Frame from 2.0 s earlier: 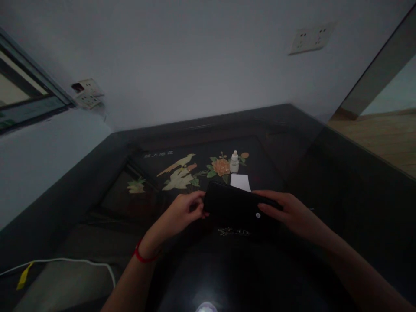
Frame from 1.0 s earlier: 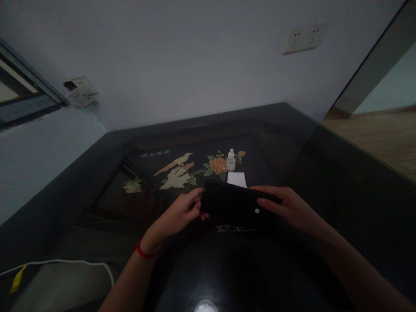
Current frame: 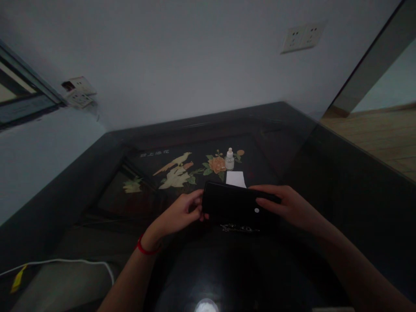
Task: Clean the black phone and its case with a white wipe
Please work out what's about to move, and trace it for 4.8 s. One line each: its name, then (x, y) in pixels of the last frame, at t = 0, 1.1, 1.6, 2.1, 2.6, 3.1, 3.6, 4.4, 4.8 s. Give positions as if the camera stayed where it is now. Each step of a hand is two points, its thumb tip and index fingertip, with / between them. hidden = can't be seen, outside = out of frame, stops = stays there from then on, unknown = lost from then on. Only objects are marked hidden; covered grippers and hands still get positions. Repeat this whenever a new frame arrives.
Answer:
black phone: (239, 205) (243, 203) (237, 204) (242, 215) (245, 219) (253, 222) (255, 225) (234, 199) (225, 190)
black phone case: (240, 205) (245, 204) (239, 204) (244, 214) (245, 217) (254, 221) (255, 223) (236, 199) (229, 187)
left hand: (205, 207)/(213, 200) (205, 204)/(214, 198) (201, 201)/(212, 194) (200, 209)/(209, 179) (204, 215)/(218, 202) (210, 217)/(220, 212) (209, 216)/(220, 212) (195, 182)/(202, 178) (206, 188)/(200, 173)
right hand: (255, 200)/(244, 190) (261, 195)/(248, 188) (260, 194)/(249, 187) (261, 199)/(249, 194) (256, 208)/(245, 202) (265, 213)/(251, 205) (267, 215)/(251, 207) (253, 194)/(246, 190) (241, 197)/(245, 201)

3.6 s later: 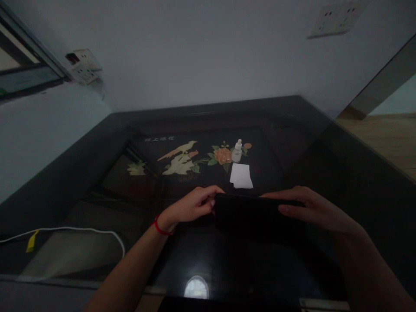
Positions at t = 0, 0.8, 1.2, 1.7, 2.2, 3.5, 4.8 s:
black phone: (259, 218) (241, 191) (232, 181) (221, 181) (216, 177) (192, 176) (188, 176)
black phone case: (260, 216) (243, 191) (236, 178) (230, 175) (231, 172) (217, 177) (220, 183)
left hand: (213, 205)/(224, 201) (202, 170)/(209, 166) (212, 177)/(207, 161) (204, 173)/(200, 162) (197, 169)/(196, 162) (188, 157)/(185, 153) (216, 159)/(218, 154)
right hand: (274, 209)/(258, 200) (261, 187)/(253, 183) (248, 189)/(250, 194) (243, 206)/(236, 196) (241, 200)/(240, 196) (218, 183)/(220, 171) (244, 149)/(247, 143)

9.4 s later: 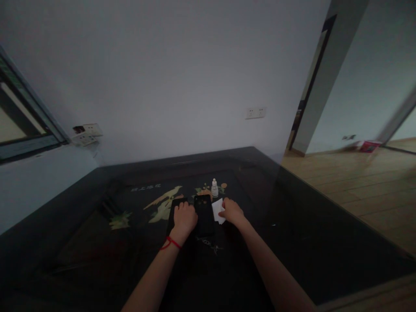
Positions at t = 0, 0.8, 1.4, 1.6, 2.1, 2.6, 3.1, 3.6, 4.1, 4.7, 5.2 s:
black phone case: (204, 216) (211, 229) (213, 225) (214, 226) (217, 230) (217, 232) (215, 231) (215, 230) (214, 228) (212, 225) (209, 222)
white wipe: (218, 211) (218, 218) (214, 233) (214, 239) (232, 200) (217, 219) (224, 206) (221, 210) (212, 228) (213, 226) (211, 233)
left hand: (198, 213)/(193, 209) (206, 230)/(204, 217) (201, 229)/(206, 222) (202, 230)/(207, 228) (202, 225)/(219, 226) (200, 226)/(219, 227) (203, 227)/(220, 229) (203, 226)/(217, 226) (202, 229)/(212, 230) (201, 227)/(209, 229) (199, 225)/(208, 227)
right hand: (218, 206)/(221, 202) (224, 220)/(214, 218) (219, 234)/(212, 235) (219, 237)/(210, 236) (235, 207)/(227, 195) (225, 222)/(216, 217) (229, 213)/(219, 206) (227, 217)/(219, 208) (219, 234)/(208, 225) (218, 233)/(207, 227) (218, 239)/(206, 232)

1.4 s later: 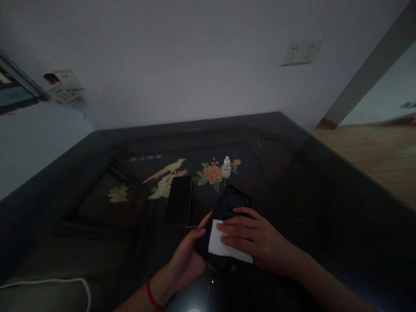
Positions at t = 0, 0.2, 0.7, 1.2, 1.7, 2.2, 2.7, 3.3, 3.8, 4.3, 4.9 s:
black phone case: (223, 225) (224, 225) (230, 234) (229, 235) (227, 235) (227, 233) (225, 228) (222, 223) (218, 219) (214, 213) (211, 219)
white wipe: (226, 241) (225, 251) (258, 201) (230, 224) (243, 207) (238, 211) (222, 235) (224, 233) (221, 243) (221, 251) (243, 210)
left hand: (206, 231)/(214, 219) (208, 231)/(215, 227) (207, 227)/(232, 228) (206, 224)/(232, 231) (210, 226)/(233, 232) (209, 226)/(230, 227) (208, 228)/(221, 231) (206, 224)/(218, 228) (203, 221)/(216, 227) (200, 218)/(212, 212) (196, 218)/(214, 210)
right hand: (232, 246)/(221, 243) (233, 249)/(219, 244) (261, 210)/(253, 194) (243, 232)/(229, 220) (251, 218)/(236, 205) (248, 224)/(234, 207) (234, 248)/(217, 231) (232, 247)/(216, 233) (230, 254)/(214, 241) (229, 254)/(214, 247) (248, 213)/(235, 203)

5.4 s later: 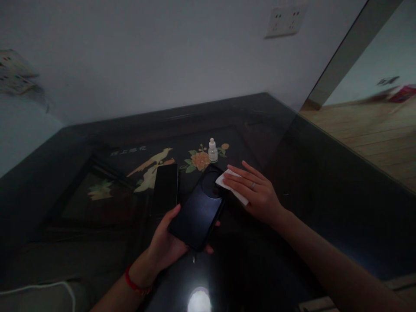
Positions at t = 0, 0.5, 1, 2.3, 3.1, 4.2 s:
black phone case: (200, 208) (200, 207) (199, 198) (194, 195) stops
white wipe: (231, 185) (234, 188) (221, 206) (209, 222) (205, 234) (206, 238)
left hand: (184, 204)/(209, 204) (183, 204)/(208, 206) (182, 204)/(201, 202) stops
right hand: (236, 188)/(223, 181) (236, 189)/(224, 184) (225, 210)/(214, 205) (217, 231)/(202, 228) (214, 237)/(201, 235) (216, 236)/(203, 234)

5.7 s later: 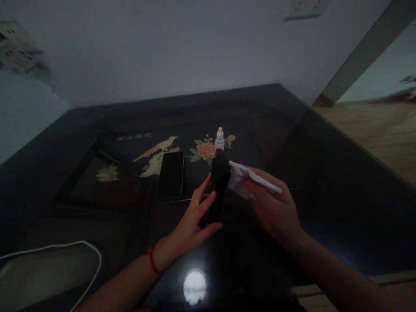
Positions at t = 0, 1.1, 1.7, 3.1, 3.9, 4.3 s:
black phone case: (217, 186) (187, 177) (195, 183) (211, 199) (206, 192) (209, 200)
white wipe: (247, 179) (213, 228) (244, 184) (208, 212) (211, 222) (234, 181)
left hand: (216, 224)/(216, 193) (182, 200)/(167, 172) (179, 191)/(184, 172) (191, 195)/(209, 202) (187, 191)/(204, 193) (192, 194)/(220, 198)
right hand: (245, 182)/(236, 172) (221, 219)/(203, 213) (241, 186)/(228, 179) (220, 222)/(201, 214) (223, 226)/(207, 221) (239, 185)/(227, 171)

